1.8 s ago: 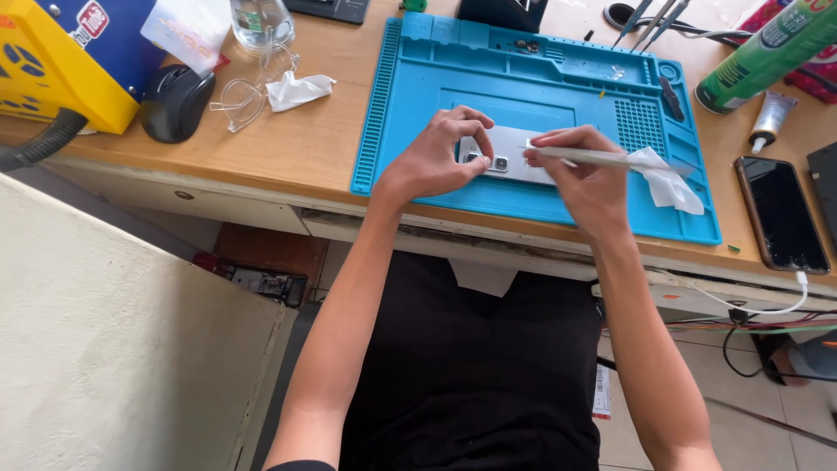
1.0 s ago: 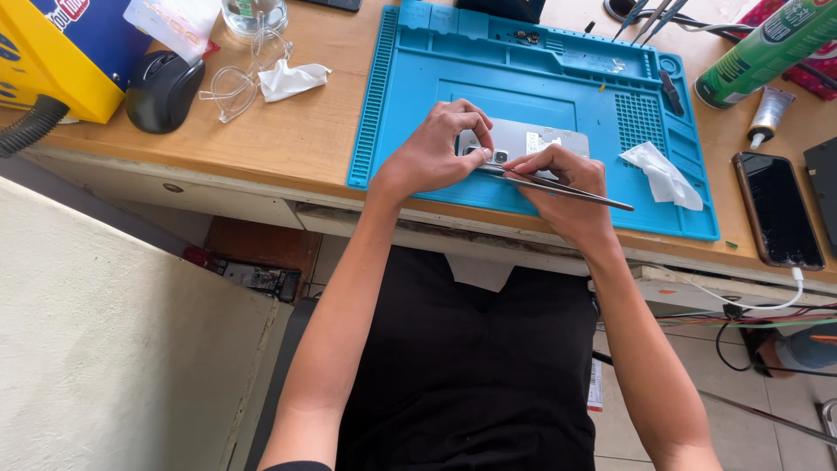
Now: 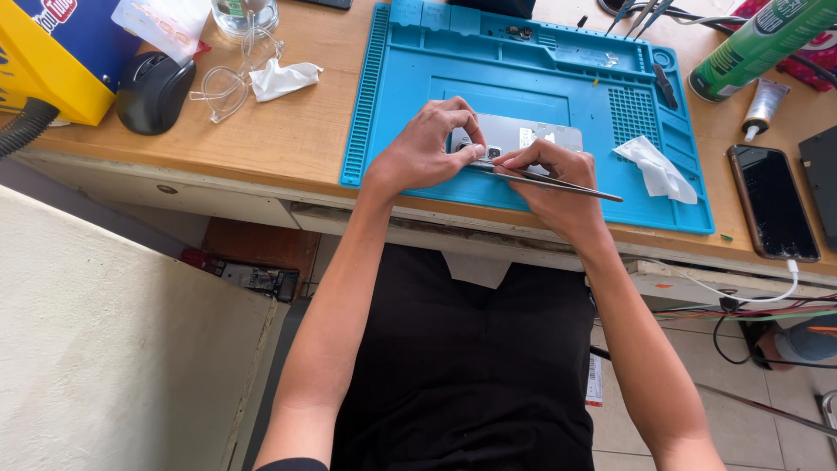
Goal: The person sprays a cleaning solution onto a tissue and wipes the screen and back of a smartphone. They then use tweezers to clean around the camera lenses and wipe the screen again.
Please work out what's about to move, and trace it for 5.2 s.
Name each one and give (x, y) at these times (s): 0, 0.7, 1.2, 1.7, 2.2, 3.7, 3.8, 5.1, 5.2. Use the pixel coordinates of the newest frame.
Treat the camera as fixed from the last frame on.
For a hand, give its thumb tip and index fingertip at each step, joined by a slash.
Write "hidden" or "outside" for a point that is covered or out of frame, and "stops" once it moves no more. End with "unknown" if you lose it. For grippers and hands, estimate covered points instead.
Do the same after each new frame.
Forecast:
metal tweezers: (547, 182) (547, 177) (545, 174) (551, 178) (547, 178) (566, 174) (630, 159) (486, 189) (485, 188)
left hand: (481, 150)/(482, 150) (481, 150)/(481, 150) (481, 148)/(481, 149) (479, 148)/(481, 148) (479, 147)/(481, 147) (479, 133)/(477, 135) (475, 117)/(477, 122) (404, 120)/(408, 108) (404, 121)/(408, 108)
right hand: (496, 172)/(502, 167) (491, 169)/(499, 165) (490, 167)/(496, 164) (494, 171)/(502, 164) (492, 170)/(499, 165) (504, 168)/(515, 158) (546, 167)/(546, 157) (483, 171)/(478, 169) (481, 171)/(478, 168)

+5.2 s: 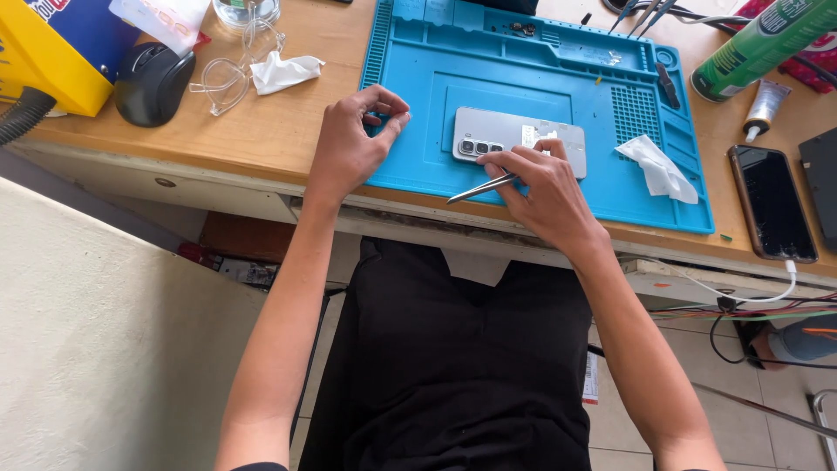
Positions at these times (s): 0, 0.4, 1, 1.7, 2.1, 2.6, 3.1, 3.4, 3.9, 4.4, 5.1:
silver smartphone: (518, 140) (518, 140) (518, 140) (518, 140) (518, 140) (518, 140) (518, 140) (518, 140) (518, 140) (542, 134) (530, 151)
metal tweezers: (488, 186) (483, 191) (602, 53) (614, 82) stops
left hand: (407, 117)/(411, 104) (411, 115)/(412, 116) (398, 101)/(399, 100) (413, 115)/(407, 72) (422, 128)/(420, 85) (422, 126)/(422, 98) (417, 127)/(413, 91) (418, 128)/(413, 92) (391, 119)/(414, 87) (469, 138)/(452, 69) (512, 185)/(491, 106)
right hand: (484, 168)/(480, 166) (488, 175)/(473, 161) (630, 78)/(626, 81) (466, 125)/(462, 107) (445, 132)/(439, 116) (627, 50)/(625, 45) (613, 58)/(623, 49) (621, 57)/(627, 51) (538, 172)/(536, 115) (538, 180)/(592, 93) (541, 201)/(582, 124)

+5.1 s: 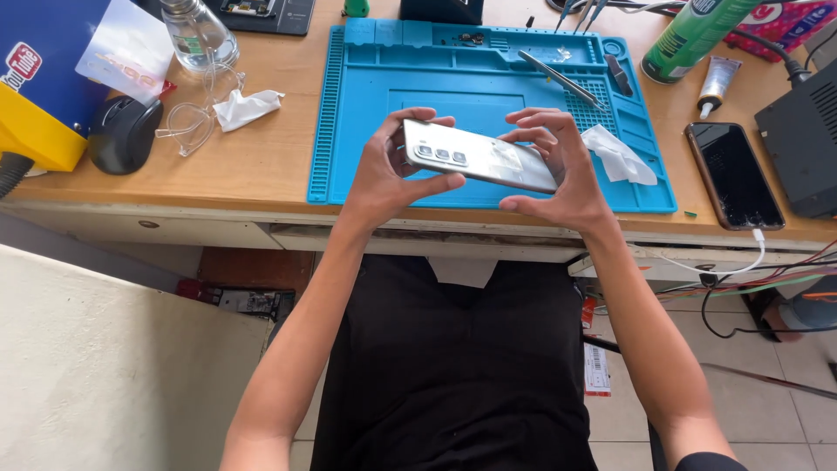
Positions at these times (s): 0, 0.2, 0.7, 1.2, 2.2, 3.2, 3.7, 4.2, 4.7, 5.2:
silver smartphone: (479, 156) (478, 153) (473, 181) (505, 188) (500, 211) (499, 229) (488, 218) (498, 229) (425, 151) (426, 156)
left hand: (461, 190)/(435, 119) (457, 182)/(430, 119) (451, 238)/(433, 128) (484, 229)/(485, 147) (504, 236)/(448, 177) (472, 225)/(468, 203) (501, 229)/(447, 151) (530, 317)/(426, 150) (378, 132)/(439, 95) (380, 122)/(449, 115)
right hand: (496, 202)/(523, 125) (496, 191)/(524, 128) (537, 258)/(517, 141) (540, 184)/(553, 167) (553, 234)/(567, 222) (525, 226)/(569, 210) (531, 217)/(557, 216) (537, 252)/(535, 251) (568, 205)/(561, 195) (456, 242)/(435, 198)

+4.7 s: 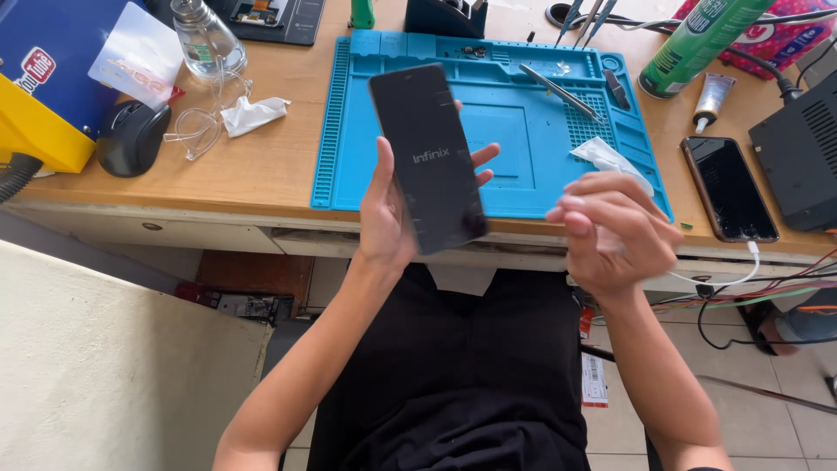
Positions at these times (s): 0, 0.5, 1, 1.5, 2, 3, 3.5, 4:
white tissue: (611, 160) (611, 160) (611, 160) (611, 160) (611, 160) (611, 160) (602, 161) (583, 147)
left hand: (384, 141)/(443, 105) (385, 130)/(452, 125) (396, 134)/(460, 129) stops
right hand: (568, 215)/(561, 205) (457, 249)/(438, 205) (520, 154)/(529, 177) (554, 138)/(535, 144) (546, 133)/(517, 164) (526, 141)/(533, 116) (609, 157)/(613, 158) (579, 126)/(590, 116)

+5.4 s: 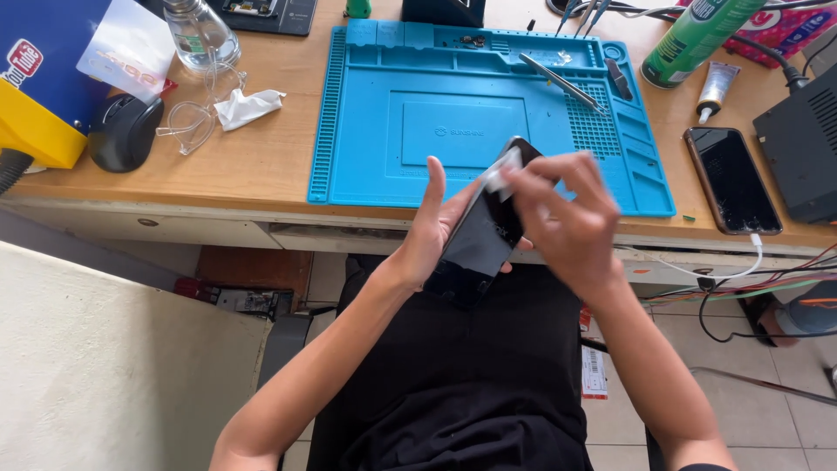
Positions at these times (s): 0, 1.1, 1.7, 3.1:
silver smartphone: (484, 222) (503, 227) (458, 188) (476, 199)
white tissue: (504, 177) (665, 139) (598, 229) (531, 232)
left hand: (428, 161)/(513, 169) (423, 163)/(536, 170) (402, 166)/(485, 127) (427, 203)/(471, 156)
right hand: (512, 176)/(501, 181) (683, 106)/(714, 108) (608, 203)/(587, 208) (472, 250)/(503, 212)

